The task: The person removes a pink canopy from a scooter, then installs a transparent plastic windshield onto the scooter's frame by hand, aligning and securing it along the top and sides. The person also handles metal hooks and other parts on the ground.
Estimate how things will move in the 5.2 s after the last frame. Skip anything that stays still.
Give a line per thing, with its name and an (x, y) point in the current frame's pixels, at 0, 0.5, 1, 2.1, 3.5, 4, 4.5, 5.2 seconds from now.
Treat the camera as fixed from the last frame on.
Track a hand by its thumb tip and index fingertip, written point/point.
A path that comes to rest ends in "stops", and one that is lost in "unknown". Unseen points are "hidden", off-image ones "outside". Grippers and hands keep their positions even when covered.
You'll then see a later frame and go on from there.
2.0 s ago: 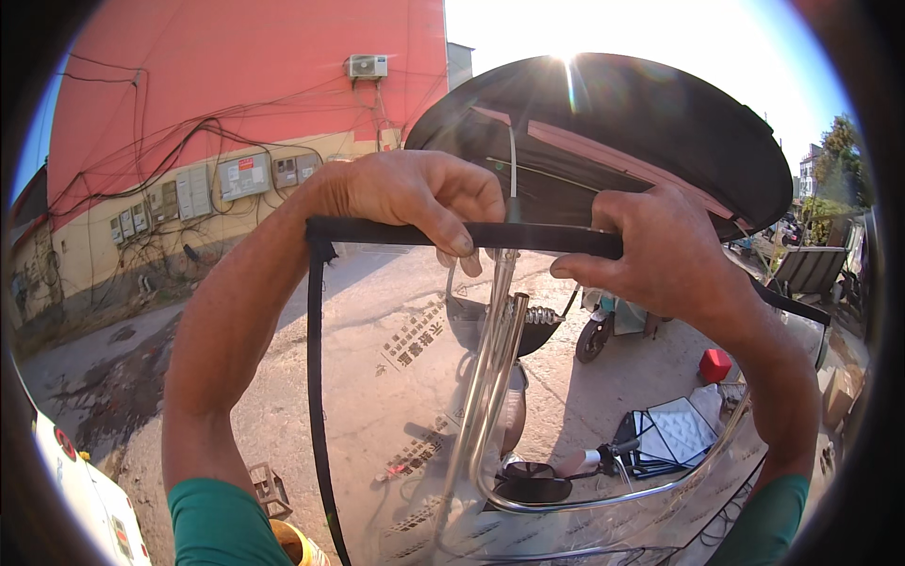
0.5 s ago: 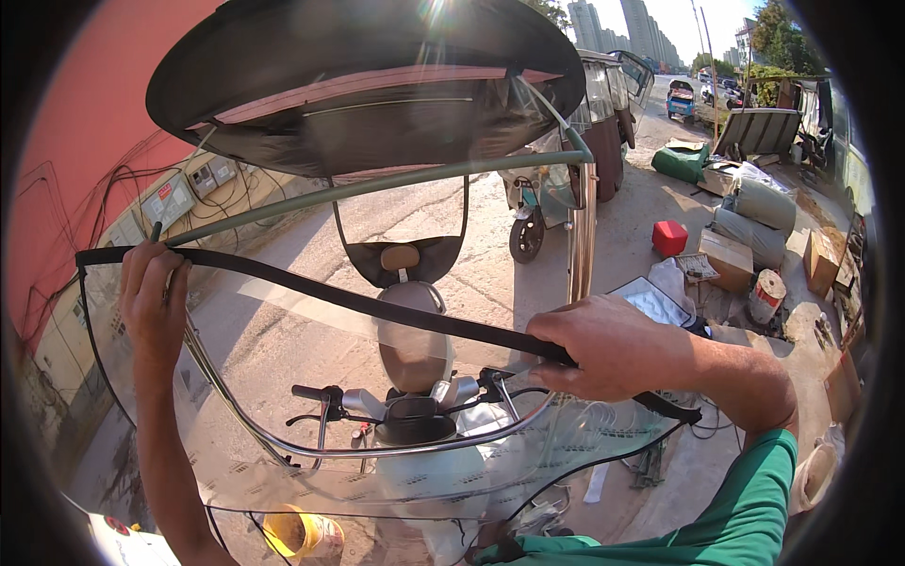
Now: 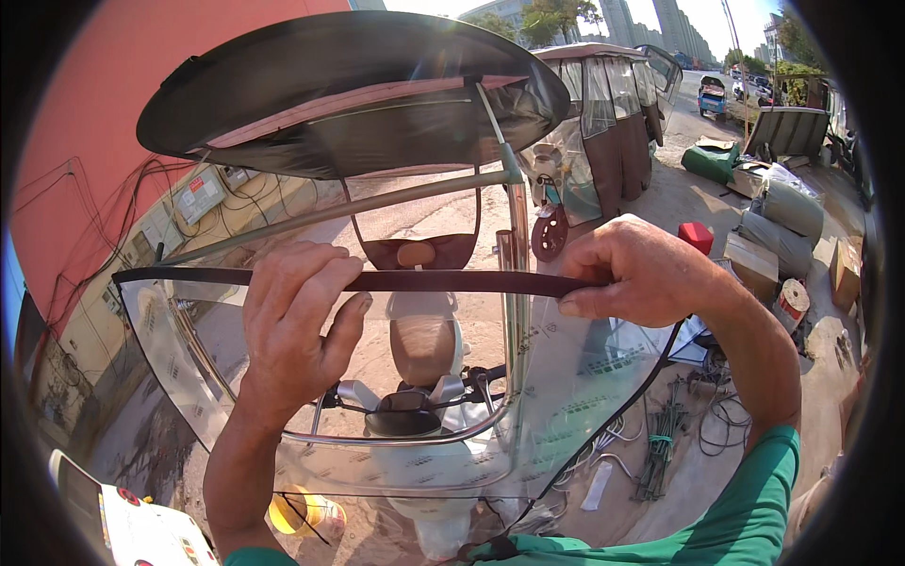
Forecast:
transparent windshield with black trim: (410, 389) (414, 368) (421, 360) (412, 363) (415, 326) stops
left hand: (352, 294)/(350, 265) (469, 237)/(451, 222) (467, 207)/(441, 195) (440, 319)/(431, 276) (253, 481)/(239, 468) (288, 507)/(277, 493) (355, 530)/(347, 513) (413, 544)/(415, 526)
right hand: (571, 310)/(583, 299) (570, 148)/(531, 177) (523, 170)/(498, 177) (554, 218)/(521, 236) (570, 551)/(567, 556) outside outside outside

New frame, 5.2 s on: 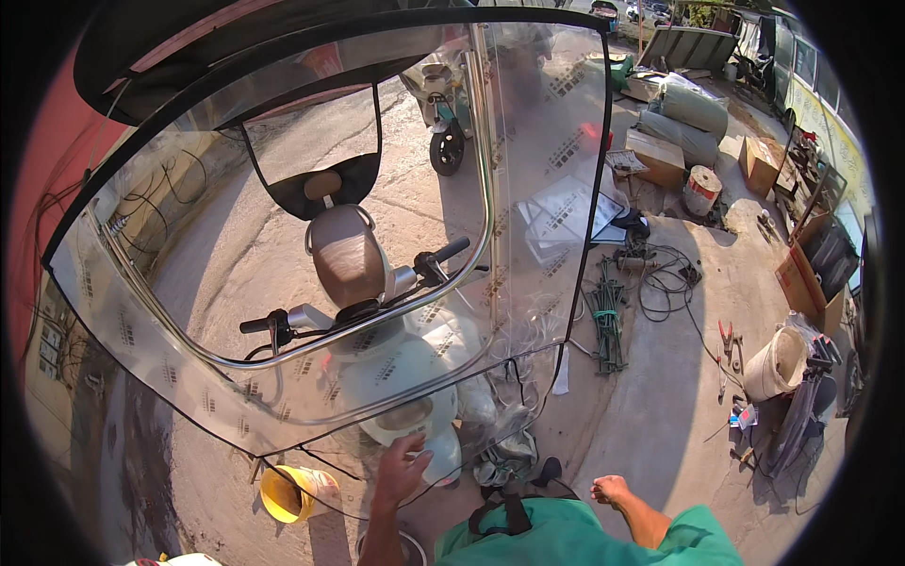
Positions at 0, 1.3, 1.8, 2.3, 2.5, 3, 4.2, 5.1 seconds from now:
left hand: (429, 454)/(421, 435) (385, 472)/(378, 457) (359, 466)/(344, 449) (380, 469)/(367, 461) (428, 466)/(416, 458) (512, 463)/(496, 458) (303, 454)/(279, 445) (318, 454)/(294, 445)
right hand: (595, 482)/(593, 485) (571, 484)/(569, 487) (570, 459)/(570, 459) (570, 321)/(567, 299) (558, 321)/(555, 320) (550, 320)/(541, 320) (552, 334)/(553, 335) (556, 335)/(556, 328)

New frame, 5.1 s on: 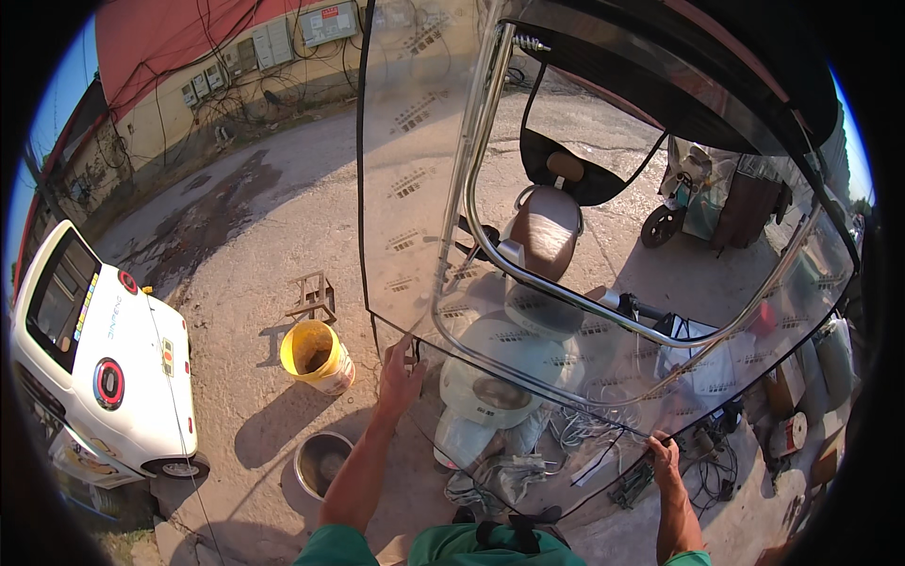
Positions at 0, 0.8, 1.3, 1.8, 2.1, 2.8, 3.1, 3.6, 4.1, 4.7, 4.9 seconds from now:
small clear plastic bag: (594, 466) (594, 466) (594, 466) (594, 466) (594, 466) (594, 466) (594, 466) (594, 466) (603, 470) (600, 426) (601, 426)
left hand: (420, 363)/(408, 338) (428, 429)/(419, 412) (444, 500)/(441, 492) (472, 491)/(467, 480) (511, 515)/(502, 505) (669, 490)/(661, 486) (647, 481)/(640, 484) (602, 475)/(597, 476) (596, 477)/(592, 477) (592, 417)/(584, 411) (597, 412)/(584, 406)
right hand: (653, 439)/(654, 434) (647, 467)/(648, 457) (606, 517)/(605, 515) (591, 534)/(589, 532) (605, 526)/(601, 525) (650, 532)/(645, 532) (659, 495)/(654, 496) (629, 495)/(623, 497) (636, 480)/(629, 482) (647, 469)/(641, 470) (664, 454)/(658, 453)

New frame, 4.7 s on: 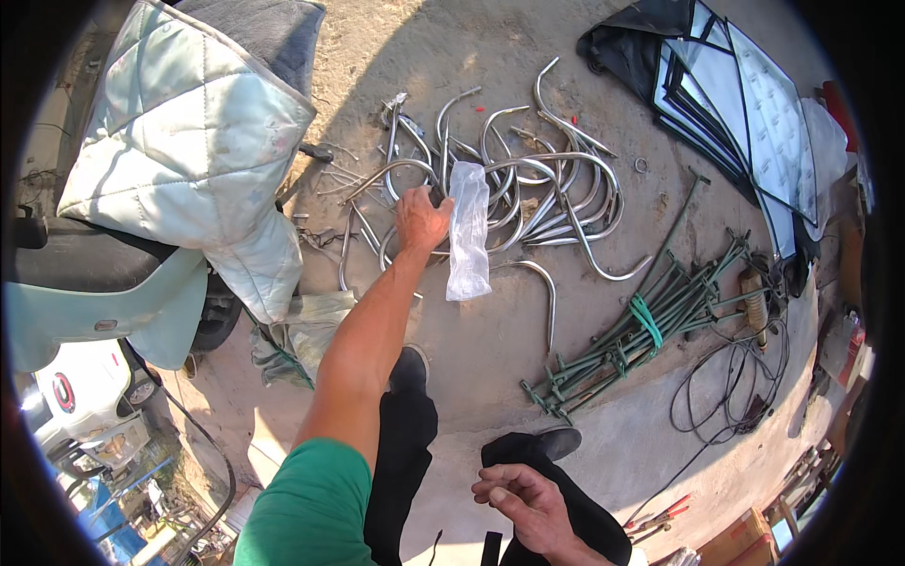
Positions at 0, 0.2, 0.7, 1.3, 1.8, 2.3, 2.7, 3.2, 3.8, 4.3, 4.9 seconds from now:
small clear plastic bag: (468, 231) (473, 229) (531, 256) (562, 319) stops
curved chrome tube: (407, 167) (403, 157) (452, 170) (462, 175) (471, 196) (499, 251) (497, 259) stops
small black clamp: hidden hidden hidden hidden hidden (388, 153) (388, 153) (388, 153) (388, 153) (388, 153) (404, 161)
left hand: (448, 202)/(429, 187) (468, 186)/(434, 171) (515, 215)/(498, 201) (496, 224)/(492, 203) (457, 216)/(450, 205) (507, 304)/(510, 286) (408, 203)/(406, 196) (406, 198)/(406, 194) (520, 263)/(522, 254) (431, 145)/(429, 135) (411, 165)/(410, 151)
right hand: (493, 491)/(485, 473) (542, 514)/(532, 484) (561, 449)/(558, 420) (571, 444)/(572, 418) (560, 430)/(562, 407) (547, 421)/(551, 398) (545, 422)/(547, 396) (543, 421)/(548, 394) (582, 359)/(560, 358) (577, 360)/(559, 367) (572, 356)/(557, 359)

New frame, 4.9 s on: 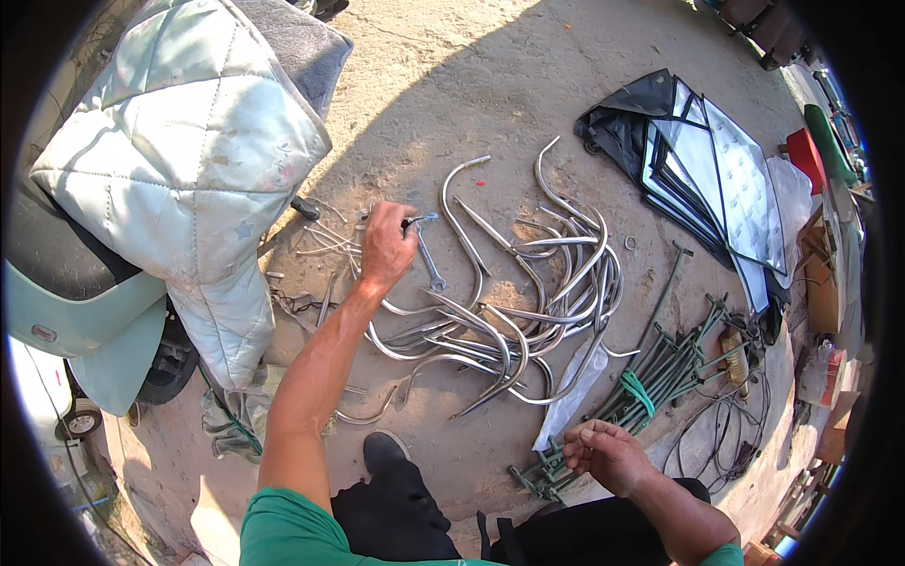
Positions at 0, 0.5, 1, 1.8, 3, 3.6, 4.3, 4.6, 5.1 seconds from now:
curved chrome tube: (363, 420) (363, 420) (363, 420) (363, 420) (363, 420) (354, 405) (386, 408) (410, 418) (414, 420)
curved chrome tube: (317, 345) (317, 345) (317, 345) (317, 345) (317, 345) (317, 345) (388, 361) (437, 395) (438, 401)
small black clamp: (406, 224) (537, 431) (538, 441) (531, 372) hidden hidden hidden hidden hidden
left hand: (411, 229)/(413, 214) (446, 313)/(445, 306) (325, 262)/(324, 261) (208, 298)/(197, 284) (261, 349)/(251, 333) (320, 337)/(308, 334) (394, 339)/(386, 334) (430, 358)/(428, 350) (432, 305)/(418, 297)
right hand: (587, 432)/(568, 437) (541, 402)/(527, 424) (532, 413)/(525, 432) (516, 348)/(515, 364) (528, 310)/(528, 328) (528, 312)/(528, 328) (527, 317)/(529, 334) (537, 319)/(537, 335) (545, 322)/(543, 338)

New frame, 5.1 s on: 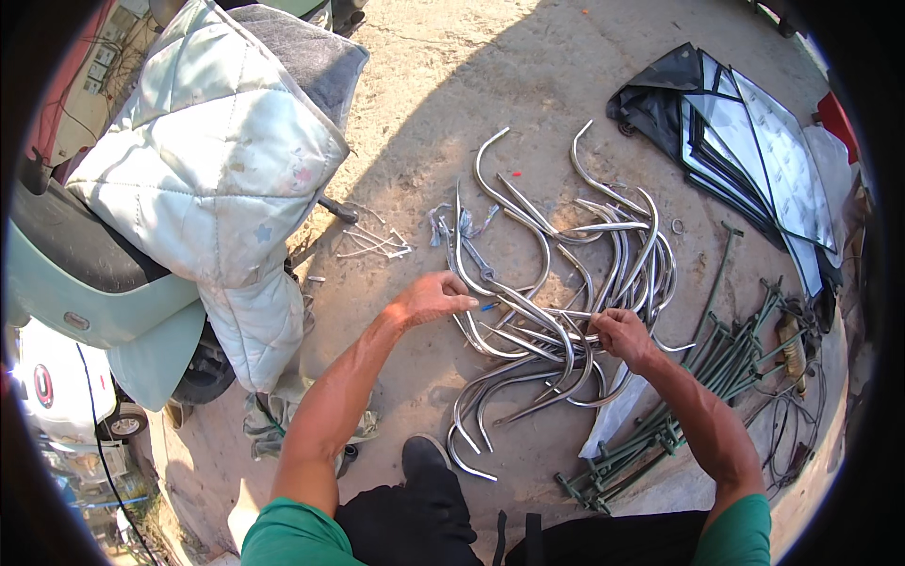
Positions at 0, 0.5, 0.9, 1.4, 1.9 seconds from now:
S-shaped chrome tube: (468, 279) (466, 274) (486, 282) (501, 263) (501, 263)
left hand: (473, 303)/(460, 295) (462, 260)/(446, 244) (507, 241)/(492, 225) (452, 230)/(450, 225) (456, 277)/(453, 270)
right hand: (593, 316)/(592, 334) (592, 321)/(590, 338) (597, 315)/(595, 332) (602, 324)/(599, 316) (593, 332)/(587, 320)

